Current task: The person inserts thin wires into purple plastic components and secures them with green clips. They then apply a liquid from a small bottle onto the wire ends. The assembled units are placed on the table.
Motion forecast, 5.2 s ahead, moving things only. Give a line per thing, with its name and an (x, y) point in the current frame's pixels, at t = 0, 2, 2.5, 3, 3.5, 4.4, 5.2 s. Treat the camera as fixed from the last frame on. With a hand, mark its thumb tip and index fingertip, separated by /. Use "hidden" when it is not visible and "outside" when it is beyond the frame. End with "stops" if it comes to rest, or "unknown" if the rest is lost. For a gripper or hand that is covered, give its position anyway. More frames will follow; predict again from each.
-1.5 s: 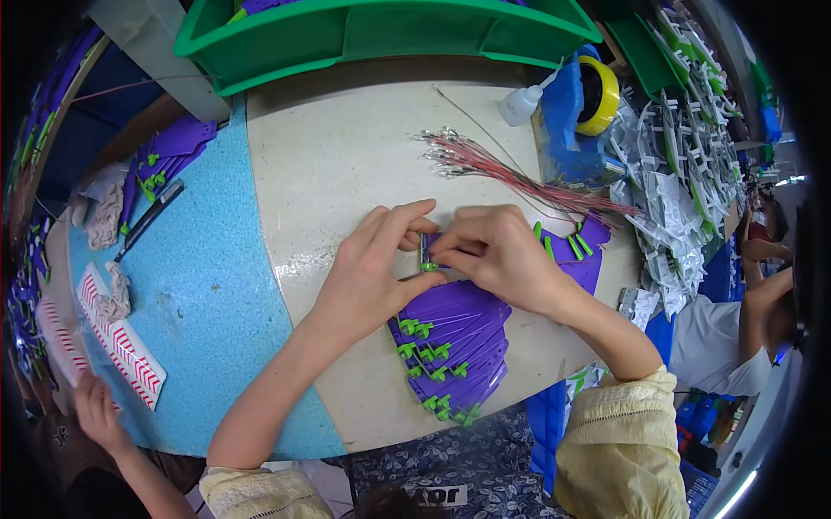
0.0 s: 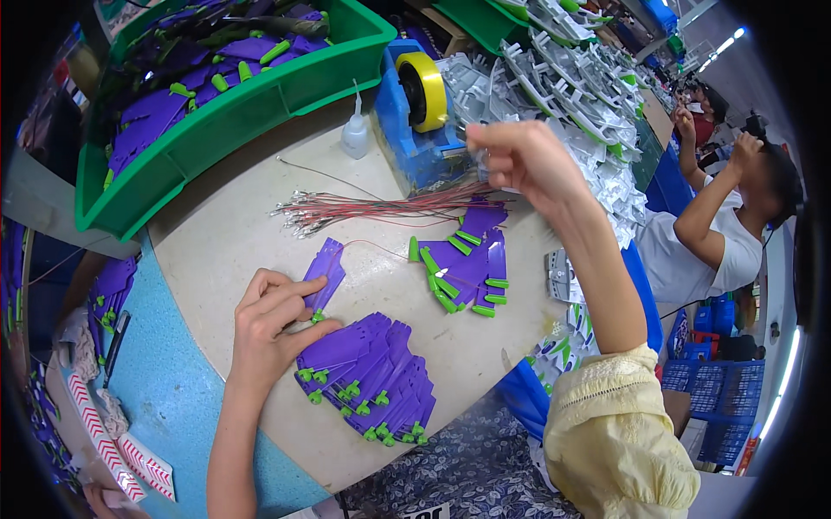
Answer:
purple plastic fin with green clip: (325, 272) (238, 254) stops
purple plastic fin with green clip: hidden (311, 306) (315, 286) (324, 294) (321, 291) (316, 266) (315, 272)
left hand: (335, 330)/(303, 320) (311, 333)/(301, 307) (322, 312)/(306, 290) (331, 311)/(297, 274) (333, 312)/(303, 283) (330, 320)/(304, 307) (331, 312)/(305, 256)
right hand: (467, 127)/(469, 151) (288, 239)/(289, 230) (330, 288)/(322, 284) (323, 290)/(320, 282) (337, 305)/(324, 302) (449, 115)/(462, 121) (361, 288)/(348, 285)

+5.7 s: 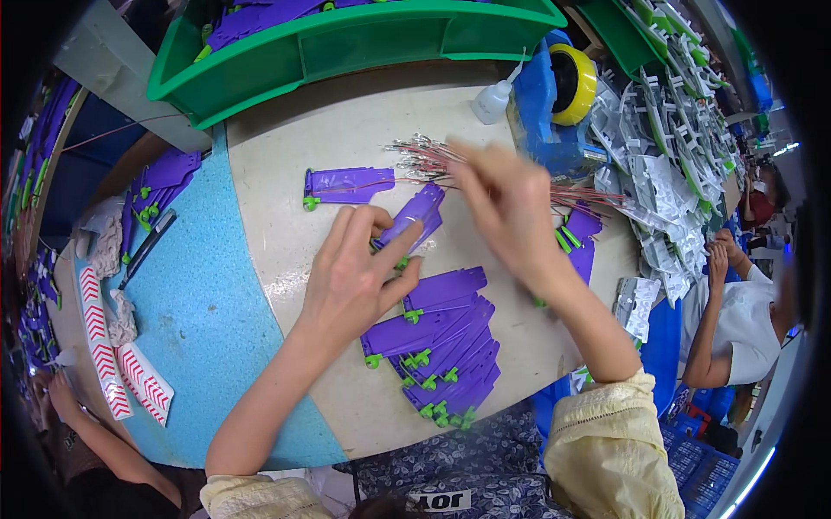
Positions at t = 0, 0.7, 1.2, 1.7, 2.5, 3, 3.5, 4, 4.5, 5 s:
purple plastic fin with green clip: (413, 221) (374, 193) stops
purple plastic fin with green clip: (444, 288) (405, 257) (412, 257) (443, 259) (443, 259) (424, 225) (425, 222) (421, 224) (427, 219) (414, 219)
left hand: (408, 262)/(411, 237) (410, 278)/(400, 229) (411, 279)/(400, 238) unknown
right hand: (448, 182)/(440, 167) (414, 268)/(415, 256) (425, 271)/(407, 260) (744, 290)/(760, 252) (537, 233)/(539, 209) (429, 240)/(437, 241) (442, 218)/(451, 217) (446, 218)/(450, 216) (593, 131)/(593, 150) (573, 186)/(586, 203)

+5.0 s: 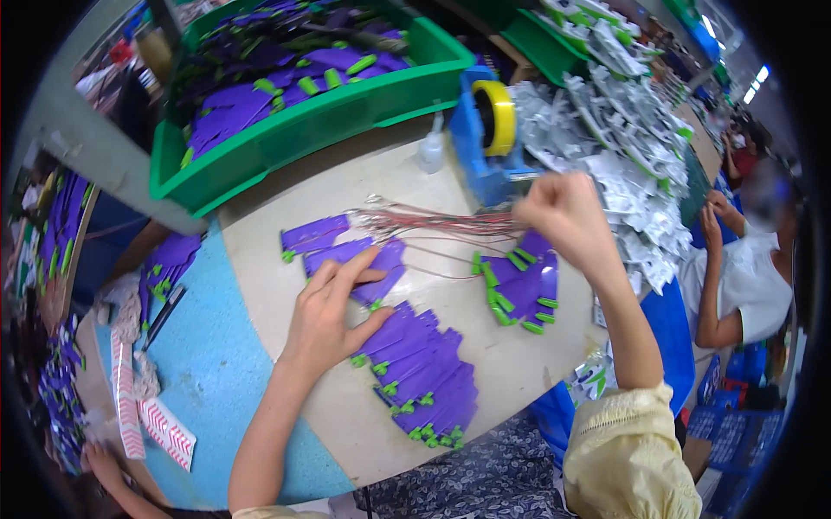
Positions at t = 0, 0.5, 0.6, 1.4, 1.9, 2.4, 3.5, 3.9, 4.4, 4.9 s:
purple plastic fin with green clip: (380, 271) (390, 271) (390, 270) (367, 294) (359, 256) stops
purple plastic fin with green clip: (386, 331) (386, 331) (386, 331) (386, 331) (386, 331) (386, 331) (384, 298) (370, 301) (378, 301) (389, 283)
left hand: (385, 311)/(373, 248) (394, 311)/(383, 261) (392, 315)/(382, 281) (390, 314)/(360, 267) (344, 296)/(338, 257) (347, 336)/(356, 325) (370, 328)/(377, 302) (386, 322)/(374, 278) (394, 324)/(372, 282) (393, 332)/(376, 314)
right hand: (517, 210)/(535, 223) (407, 298)/(390, 287) (407, 299)/(389, 285) (382, 298)/(387, 304) (417, 311)/(428, 306) (456, 285)/(458, 276) (393, 195)/(393, 187) (391, 295)/(389, 283) (393, 315)/(386, 312) (411, 270)/(420, 273)

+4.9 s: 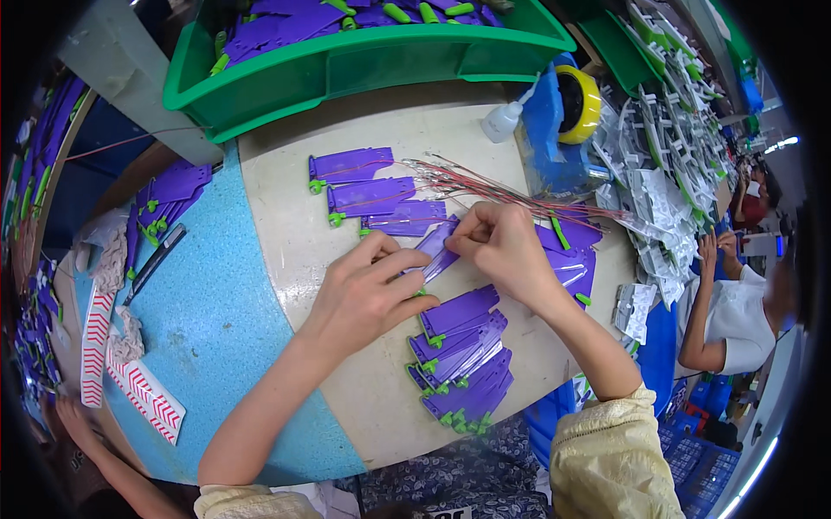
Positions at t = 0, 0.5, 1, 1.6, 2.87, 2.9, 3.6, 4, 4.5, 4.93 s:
purple plastic fin with green clip: (435, 250) (441, 246) (434, 249) (429, 239) (401, 221) stops
purple plastic fin with green clip: (460, 310) (460, 310) (460, 310) (460, 310) (429, 263) (432, 261) (437, 257) (428, 264) (420, 259) (386, 235)
purple plastic fin with green clip: hidden hidden hidden hidden (445, 324) (445, 324) (445, 324) (445, 324) (445, 324) (414, 268)
left hand: (427, 304)/(413, 283) (425, 303)/(410, 278) (428, 295)/(429, 218) (417, 271)/(425, 244) (424, 312)/(410, 289) (424, 313)/(411, 289) (423, 314)/(404, 294) (424, 304)/(425, 237) (412, 300)/(418, 273) (405, 314)/(401, 284)
right hand: (454, 239)/(462, 243) (598, 147)/(590, 161) (473, 292)/(448, 271) (458, 150)/(458, 138) (448, 258)/(454, 258) (449, 255)/(455, 255) (586, 179)/(590, 203) (485, 295)/(464, 289) (457, 190)/(454, 173) (453, 233)/(465, 226)

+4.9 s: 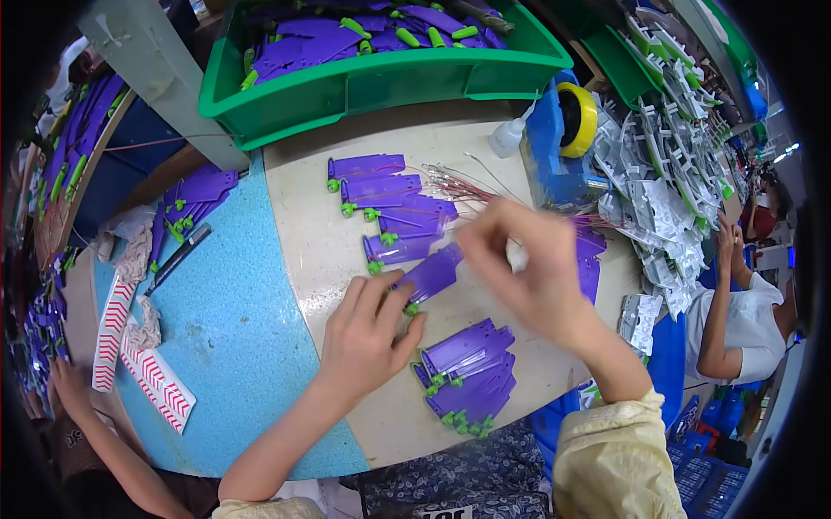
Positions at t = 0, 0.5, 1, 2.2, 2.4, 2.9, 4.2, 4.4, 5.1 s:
purple plastic fin with green clip: (430, 274) (442, 288) (438, 285) (441, 265) (437, 267) (445, 265) (422, 244) stops
purple plastic fin with green clip: (458, 345) (458, 345) (458, 345) (458, 345) (458, 345) (458, 345) (445, 290) (442, 290) (446, 277)
left hand: (419, 317)/(416, 287) (434, 311)/(424, 267) (441, 313)/(425, 271) (434, 322)/(415, 299) (438, 312)/(438, 248) (434, 312)/(431, 281) (440, 315)/(431, 271) (442, 316)/(430, 271) (444, 316)/(424, 295)
right hand: (466, 239)/(477, 233) (442, 291)/(441, 285) (446, 309)/(433, 300) (595, 191)/(597, 213) (521, 273)/(510, 273) (454, 296)/(443, 278) (451, 310)/(438, 295) (448, 309)/(437, 300) (446, 304)/(438, 299)

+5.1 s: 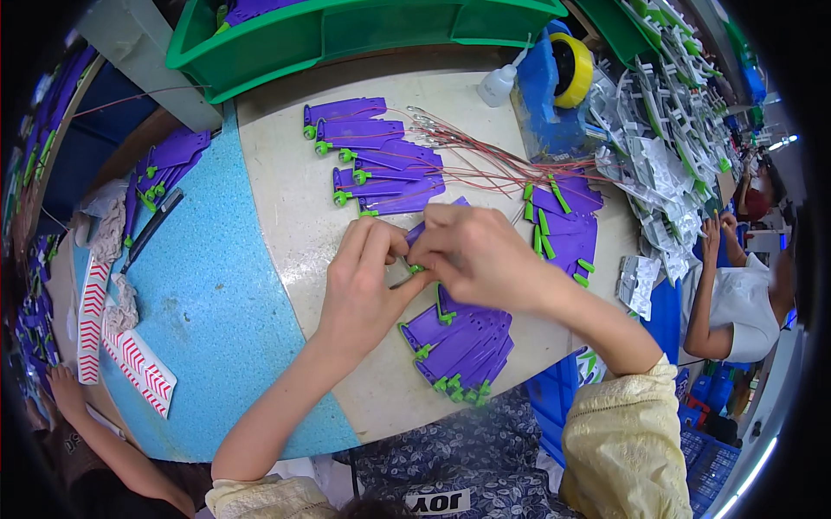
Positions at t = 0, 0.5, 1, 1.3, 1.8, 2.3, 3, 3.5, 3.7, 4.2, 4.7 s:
purple plastic fin with green clip: (426, 231) (434, 229) (429, 225) (421, 227) (431, 226) (402, 240) (407, 211) stops
purple plastic fin with green clip: (461, 301) (461, 301) (461, 301) (461, 301) (461, 301) (461, 301) (418, 261) (434, 244) stops
left hand: (426, 274)/(402, 251) (431, 282)/(414, 261) (425, 281)/(395, 270) (424, 277)/(421, 215) (426, 277)/(423, 240) (424, 269)/(405, 214) (420, 290)/(409, 237) (428, 291)/(415, 263) (433, 296)/(418, 277) (427, 295)/(448, 227) (432, 291)/(437, 200)
right hand: (428, 261)/(418, 256) (460, 211)/(461, 201) (592, 134)/(585, 155) (542, 198)/(537, 207) (448, 247)/(446, 237) (426, 245)/(429, 240) (426, 265)/(429, 260) (446, 256)/(448, 250) (455, 242)/(465, 240) (595, 117)/(590, 138) (464, 280)/(446, 270)

